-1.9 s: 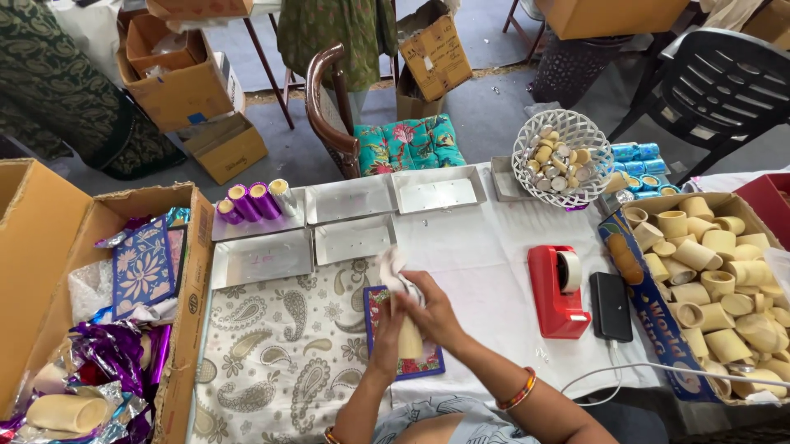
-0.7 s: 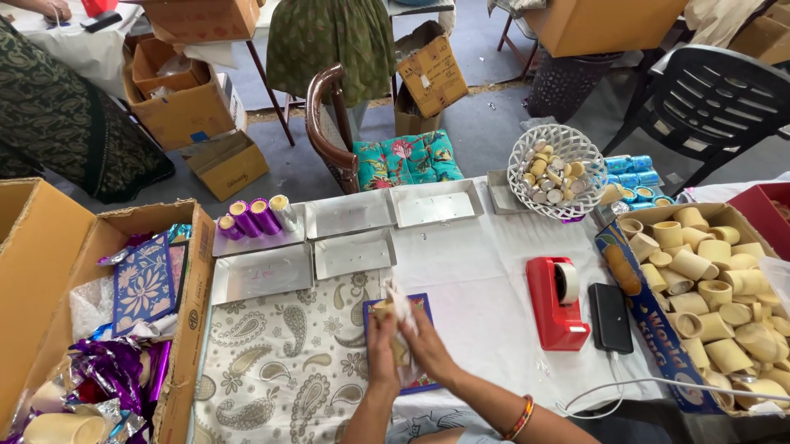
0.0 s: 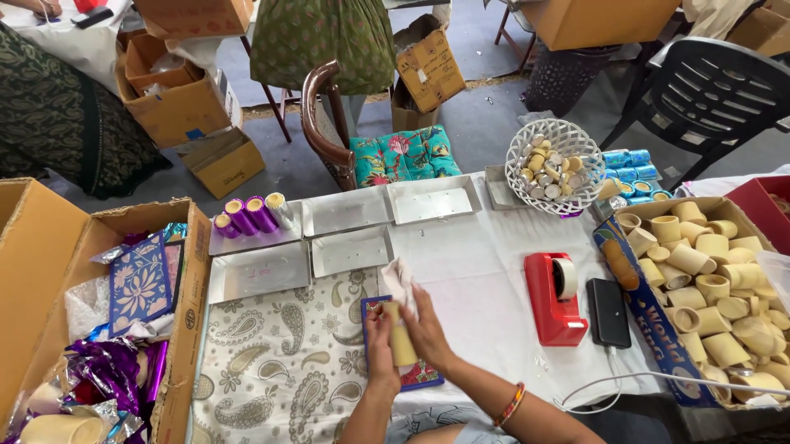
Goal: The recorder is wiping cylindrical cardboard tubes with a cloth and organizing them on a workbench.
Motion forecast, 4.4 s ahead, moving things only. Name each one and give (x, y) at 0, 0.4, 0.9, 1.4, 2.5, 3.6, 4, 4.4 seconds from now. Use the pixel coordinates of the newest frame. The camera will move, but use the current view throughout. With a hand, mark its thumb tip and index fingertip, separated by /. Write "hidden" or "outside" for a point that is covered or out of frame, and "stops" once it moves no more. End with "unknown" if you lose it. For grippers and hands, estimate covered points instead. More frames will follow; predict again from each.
beige cardboard tube: (399, 334) (391, 338) (381, 343) (388, 329) (409, 349) (412, 346) (398, 333) (412, 348)
white wiping cloth: (399, 284) (378, 309) (380, 326) (396, 309) (403, 308) (415, 292) (392, 344) (412, 302)
left hand: (385, 314)/(389, 306) (374, 315)/(381, 302) (363, 313)/(393, 310) (372, 312)/(391, 309) (396, 331)/(412, 329) (397, 331)/(421, 335) (386, 331)/(408, 330) (397, 329)/(417, 329)
right hand: (402, 307)/(405, 282) (395, 327)/(387, 304) (388, 357)/(382, 337) (398, 322)/(398, 307) (404, 327)/(405, 310) (423, 306)/(419, 290) (398, 375)/(387, 358) (410, 317)/(414, 306)

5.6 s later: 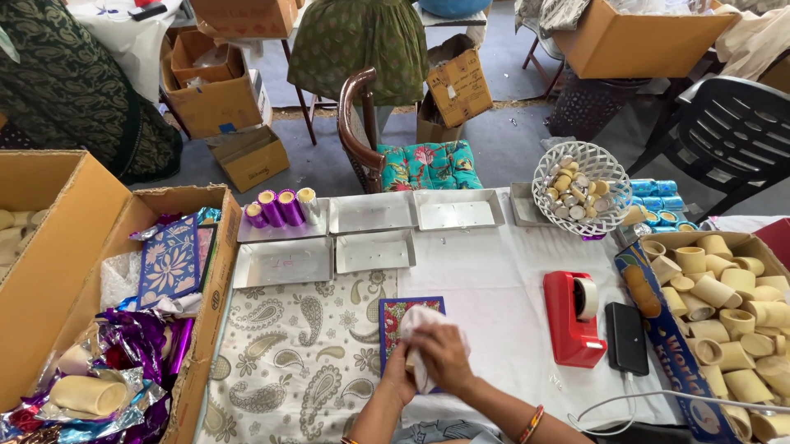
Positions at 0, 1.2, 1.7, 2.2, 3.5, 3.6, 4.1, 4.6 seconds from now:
beige cardboard tube: (415, 354) (420, 369) (419, 345) (415, 355) hidden hidden (416, 349) (408, 347)
white wiping cloth: (420, 333) (421, 330) (428, 299) (414, 335) (414, 331) (405, 347) (419, 322) (408, 333)
left hand: (413, 332)/(432, 335) (412, 341)/(432, 346) (407, 330)/(425, 330) (406, 335)/(427, 338) (410, 319)/(437, 321) (400, 320)/(429, 318) (405, 325)/(427, 324) (398, 326)/(423, 321)
right hand: (420, 343)/(414, 334) (414, 345)/(413, 339) (426, 314)/(423, 301) (409, 332)/(403, 326) (403, 337)/(416, 304) (395, 357)/(403, 316) (417, 331)/(423, 302) (413, 336)/(408, 316)

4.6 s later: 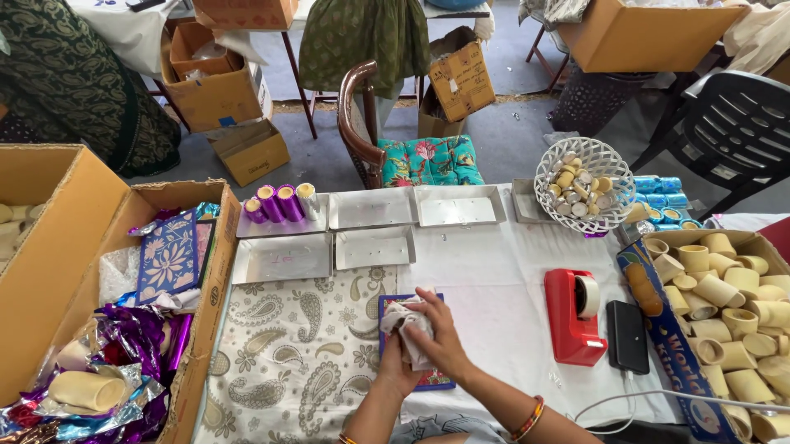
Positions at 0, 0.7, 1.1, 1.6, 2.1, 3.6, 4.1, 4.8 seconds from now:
beige cardboard tube: (406, 342) (407, 329) (430, 349) (422, 318) (415, 325) (417, 346) (415, 355) (426, 350)
white wiping cloth: (406, 328) (429, 313) (425, 312) (414, 336) (411, 355) (429, 294) (419, 318) (444, 297)
left hand: (396, 321)/(421, 316) (393, 320)/(416, 321) (413, 325)/(438, 328) (403, 318)/(429, 319) (400, 317)/(426, 323) (405, 321)/(425, 323) (405, 324)/(425, 328) (424, 324)/(436, 321)
right hand: (410, 331)/(406, 311) (431, 314)/(428, 298) (413, 317)/(416, 303) (409, 348)/(402, 329) (411, 368)/(406, 349) (419, 316)/(415, 304) (411, 335)/(407, 323) (436, 299)/(436, 287)

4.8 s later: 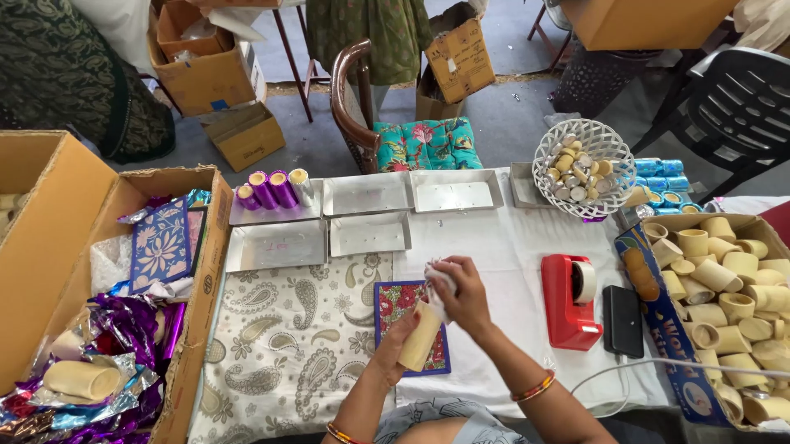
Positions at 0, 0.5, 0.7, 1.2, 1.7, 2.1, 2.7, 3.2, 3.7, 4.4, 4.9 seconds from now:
beige cardboard tube: (420, 337) (416, 324) (416, 336) (405, 352) (407, 336) (406, 318) (404, 316) (398, 326) (400, 323) (388, 310) (397, 301)
white wiping cloth: (438, 285) (441, 325) (449, 322) (429, 324) (432, 315) (439, 322) (437, 328) (418, 322) (424, 326) (416, 330) (417, 311)
left hand: (417, 312)/(430, 308) (435, 336)/(413, 309) (425, 321)/(419, 316) (418, 332)/(419, 315) (420, 326)/(413, 314) (426, 336)/(400, 304) (402, 332)/(397, 298) (419, 345)/(404, 318) (420, 342)/(408, 311) (399, 305)/(376, 284) (394, 306)/(390, 300)
right hand: (429, 287)/(430, 275) (422, 305)/(427, 304) (433, 294)/(429, 304) (437, 334)/(416, 313) (429, 315)/(422, 302) (425, 310)/(418, 301) (423, 316)/(417, 309) (413, 326)/(410, 312) (416, 320)/(409, 311) (413, 320)/(414, 299) (412, 337)/(414, 301)

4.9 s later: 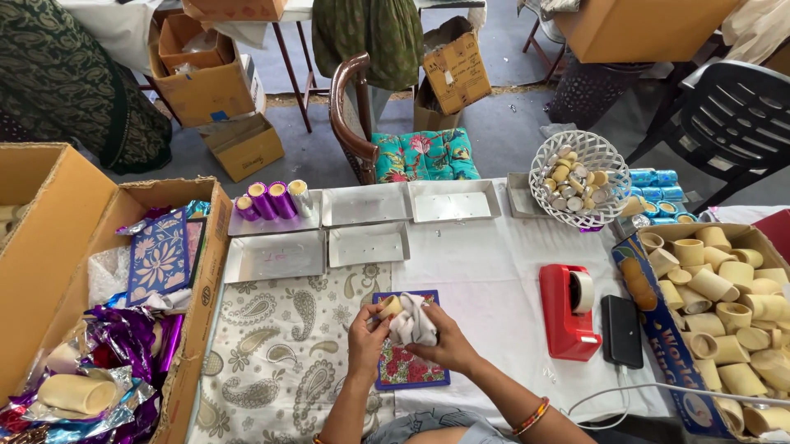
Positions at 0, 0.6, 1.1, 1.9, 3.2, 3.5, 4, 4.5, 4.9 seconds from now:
beige cardboard tube: (394, 311) (395, 313) (395, 316) (440, 336) (402, 328) (402, 329) (397, 335) (400, 320) (395, 321)
white wiping cloth: (413, 321) (415, 322) (420, 326) (417, 307) (422, 331) (422, 329) (418, 321) (430, 325) (417, 302)
left hand: (390, 316)/(386, 310) (396, 321)/(390, 316) (396, 317)/(391, 315) (448, 352)/(435, 312) (394, 335)/(395, 307) (395, 341)/(397, 314) (406, 351)/(399, 320) (408, 336)/(390, 305) (398, 311)/(388, 301)
right hand: (409, 347)/(410, 310) (411, 348)/(411, 311) (413, 344)/(411, 314) (429, 312)/(413, 317) (418, 323)/(408, 315) (420, 327)/(414, 308) (421, 330)/(413, 311) (428, 315)/(417, 305) (416, 322)/(413, 298)

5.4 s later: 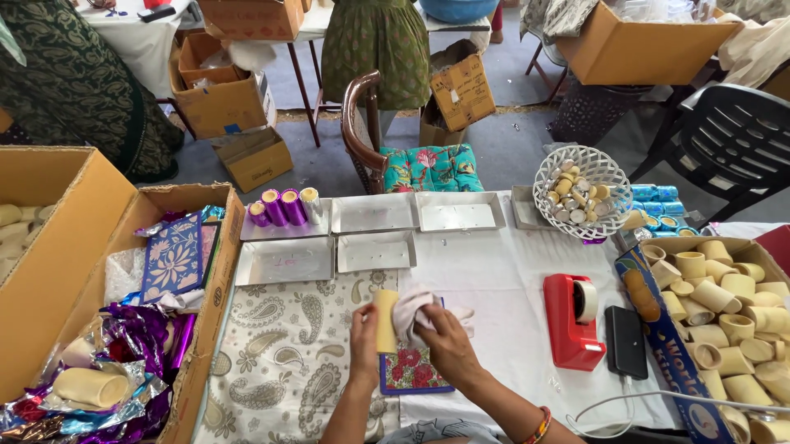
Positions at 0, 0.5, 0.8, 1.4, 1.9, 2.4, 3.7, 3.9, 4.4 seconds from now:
beige cardboard tube: (386, 321) (391, 335) (409, 329) (410, 333) (405, 336) (393, 335) (409, 343) stops
white wiping cloth: (416, 312) (401, 318) (427, 294) (431, 296) (423, 302) (403, 334) (406, 330) (422, 302) (418, 312)
left hand: (375, 309)/(378, 308) (390, 319)/(405, 317) (394, 319)/(404, 316) (393, 319)/(404, 310) (396, 317)/(404, 311) (378, 320)/(399, 312) (392, 322)/(409, 318) (397, 320)/(413, 318) (405, 320)/(418, 320)
right hand: (421, 335)/(410, 331) (396, 354)/(399, 321) (424, 312)/(428, 288) (430, 323)/(427, 295) (421, 334)/(418, 311) (407, 369)/(403, 339) (416, 357)/(408, 341) (428, 329)/(423, 309) (422, 339)/(418, 322)

